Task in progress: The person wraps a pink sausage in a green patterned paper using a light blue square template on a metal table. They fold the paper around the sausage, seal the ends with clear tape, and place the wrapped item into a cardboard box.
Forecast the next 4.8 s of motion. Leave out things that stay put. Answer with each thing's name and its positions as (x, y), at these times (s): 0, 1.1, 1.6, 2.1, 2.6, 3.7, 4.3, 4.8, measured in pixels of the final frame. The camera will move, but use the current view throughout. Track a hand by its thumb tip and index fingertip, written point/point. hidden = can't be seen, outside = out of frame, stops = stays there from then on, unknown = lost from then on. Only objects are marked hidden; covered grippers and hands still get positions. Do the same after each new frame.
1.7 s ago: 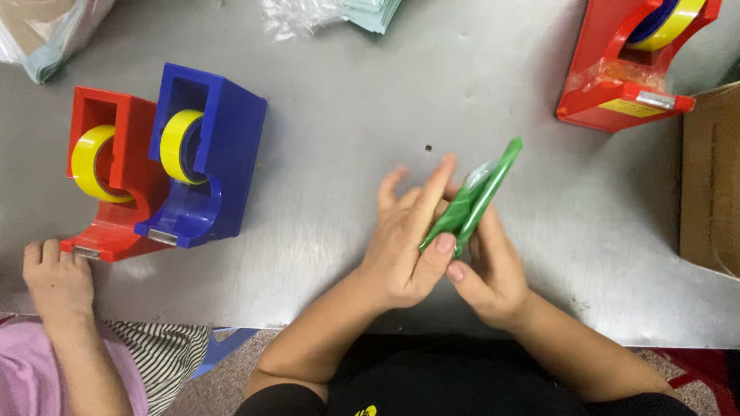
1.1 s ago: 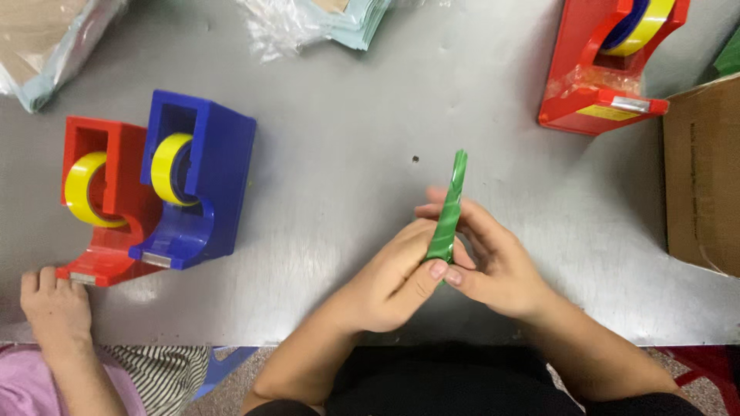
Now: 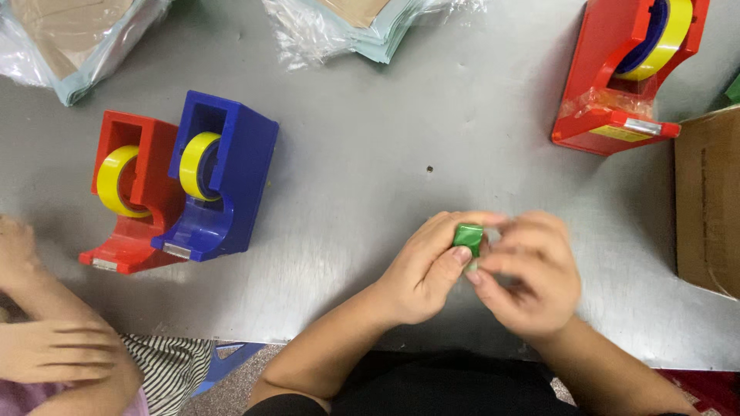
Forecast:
green paper-wrapped roll: (467, 240) (472, 255) (463, 254) (458, 257) (457, 265) (445, 266) (440, 262) (422, 233)
strip of clear tape: hidden hidden hidden (663, 174) (596, 167) (465, 286) (471, 311) hidden
left hand: (465, 248)/(493, 221) (468, 263)/(496, 221) (461, 259)/(476, 250) (455, 262)/(469, 252) (463, 275)/(466, 258) (457, 284)/(453, 226) (449, 274)/(463, 235) (440, 247)/(441, 208)
right hand: (470, 268)/(483, 261) (479, 275)/(461, 217) (698, 90)/(683, 88) (681, 214)/(671, 230) (556, 200)/(541, 208) (494, 298)/(477, 307) (516, 323)/(486, 338) (440, 252)/(458, 252)

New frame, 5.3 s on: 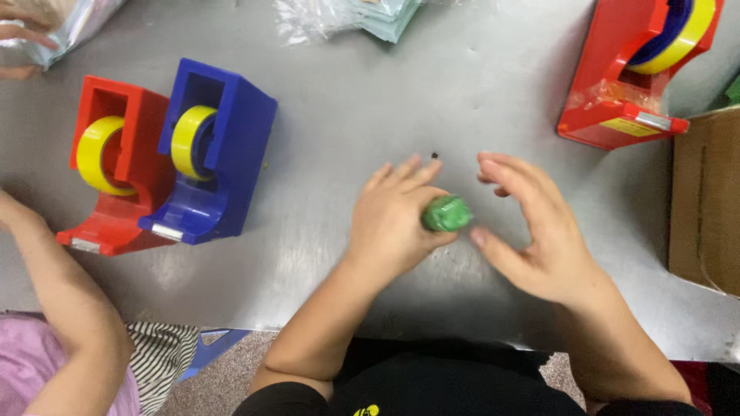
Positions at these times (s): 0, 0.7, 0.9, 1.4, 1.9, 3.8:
green paper-wrapped roll: (446, 214) (610, 63) hidden hidden hidden hidden
left hand: (453, 234)/(446, 200) (413, 161)/(385, 118) (437, 180)/(431, 148) (404, 99)/(403, 76) outside unknown
right hand: (479, 232)/(491, 169) (695, 108)/(657, 98) (728, 105)/(725, 76) (441, 194)/(436, 185) (432, 207)/(426, 198) (424, 54)/(407, 36)

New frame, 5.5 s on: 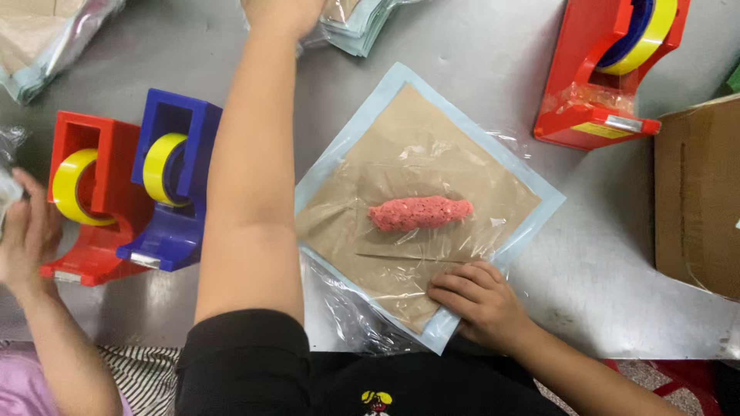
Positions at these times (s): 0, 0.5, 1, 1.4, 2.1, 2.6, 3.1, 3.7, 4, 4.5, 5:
green patterned wrapping sheet with blue and brown lining: (422, 202) (417, 206) (409, 167) (414, 164) (415, 209) (409, 215) (415, 229) stops
pink sausage in clear film: (420, 213) (420, 213) (423, 206) hidden hidden (423, 264) (416, 257) (417, 256) (417, 249) (405, 234) (418, 255)
right hand: (449, 314)/(432, 290) (444, 316)/(430, 295) (478, 237)/(471, 210) (422, 223)/(419, 185) (444, 265)/(437, 242) (508, 213)/(500, 194) (469, 226)/(465, 191) (467, 265)/(457, 247) (462, 265)/(456, 243) (463, 250)/(448, 225) (475, 275)/(472, 238)

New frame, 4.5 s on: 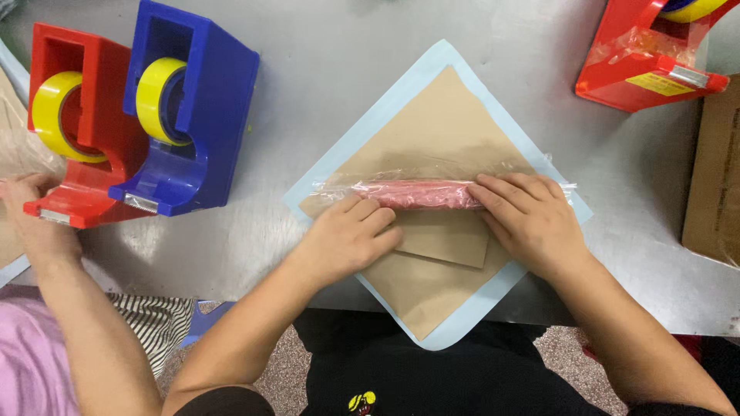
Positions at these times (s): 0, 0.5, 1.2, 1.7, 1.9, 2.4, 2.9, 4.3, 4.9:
green patterned wrapping sheet with blue and brown lining: (439, 191) (439, 191) (439, 191) (439, 188) (436, 185) (435, 184) (441, 158) (435, 163) (430, 158)
pink sausage in clear film: (425, 194) (438, 217) (439, 228) (431, 214) (432, 213) (437, 211) hidden hidden hidden
left hand: (388, 245)/(395, 232) (394, 262)/(408, 240) (404, 305)/(412, 271) (398, 310)/(414, 279) (403, 308)/(420, 283) (408, 290)/(413, 270) (416, 224)/(420, 184) (399, 196)/(395, 173) (407, 185)/(409, 158)
right hand: (487, 215)/(474, 186) (497, 242)/(499, 203) (513, 237)/(512, 208) (500, 217)/(499, 192) (505, 219)/(496, 194) (540, 226)/(543, 194) (439, 223)/(434, 187) (476, 191)/(470, 167) (458, 178)/(452, 151)

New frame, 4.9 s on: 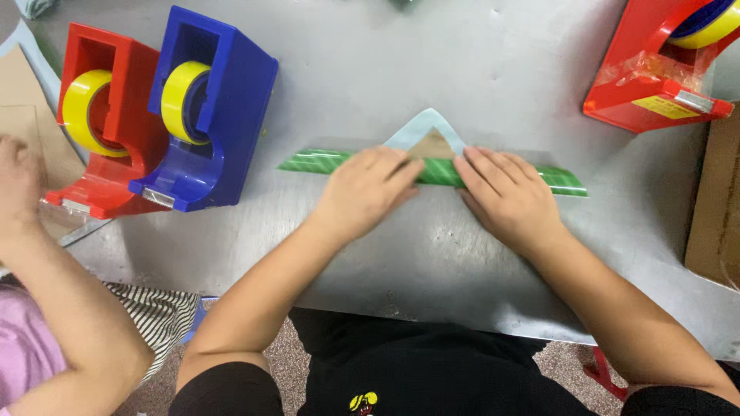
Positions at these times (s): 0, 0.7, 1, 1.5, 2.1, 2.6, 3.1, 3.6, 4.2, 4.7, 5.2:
green patterned wrapping sheet with blue and brown lining: (435, 168) (447, 192) (448, 201) (460, 203) (442, 204) (386, 182) (401, 187) (444, 192) (499, 215) (507, 166) hidden
short piece of clear tape: hidden hidden hidden hidden hidden (711, 89) (654, 147) (430, 238) hidden hidden hidden
left hand: (412, 193)/(416, 166) (426, 202)/(421, 189) (427, 199)/(422, 193) (433, 203)/(434, 197) (415, 217)/(409, 193) (404, 210)/(397, 205) (407, 225)/(403, 218) (448, 251)/(444, 198) (436, 218)/(493, 238) (440, 227)/(453, 180) (397, 102)/(399, 82)
right hand: (462, 187)/(457, 162) (468, 197)/(478, 185) (466, 213)/(484, 199) (462, 216)/(466, 180) (703, 92)/(707, 77) (713, 120)/(700, 138) (650, 170)/(650, 177) (447, 247)/(461, 245) (449, 247)/(453, 230) (438, 248)/(426, 219) (704, 235)/(708, 209)

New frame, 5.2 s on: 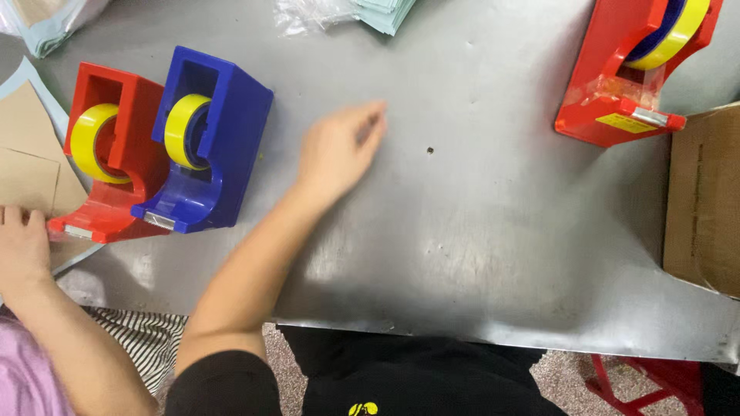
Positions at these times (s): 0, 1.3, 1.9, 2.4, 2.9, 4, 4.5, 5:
green patterned wrapping sheet with blue and brown lining: hidden hidden hidden (420, 54) (416, 169) (409, 175) (404, 192) (407, 203)
right hand: (669, 236)/(671, 211) (397, 251)/(390, 240) (390, 257)/(384, 250) (397, 264)/(390, 256) (413, 233)/(418, 192) (414, 239)/(421, 202) (416, 259)/(414, 236) (460, 268)/(454, 235)

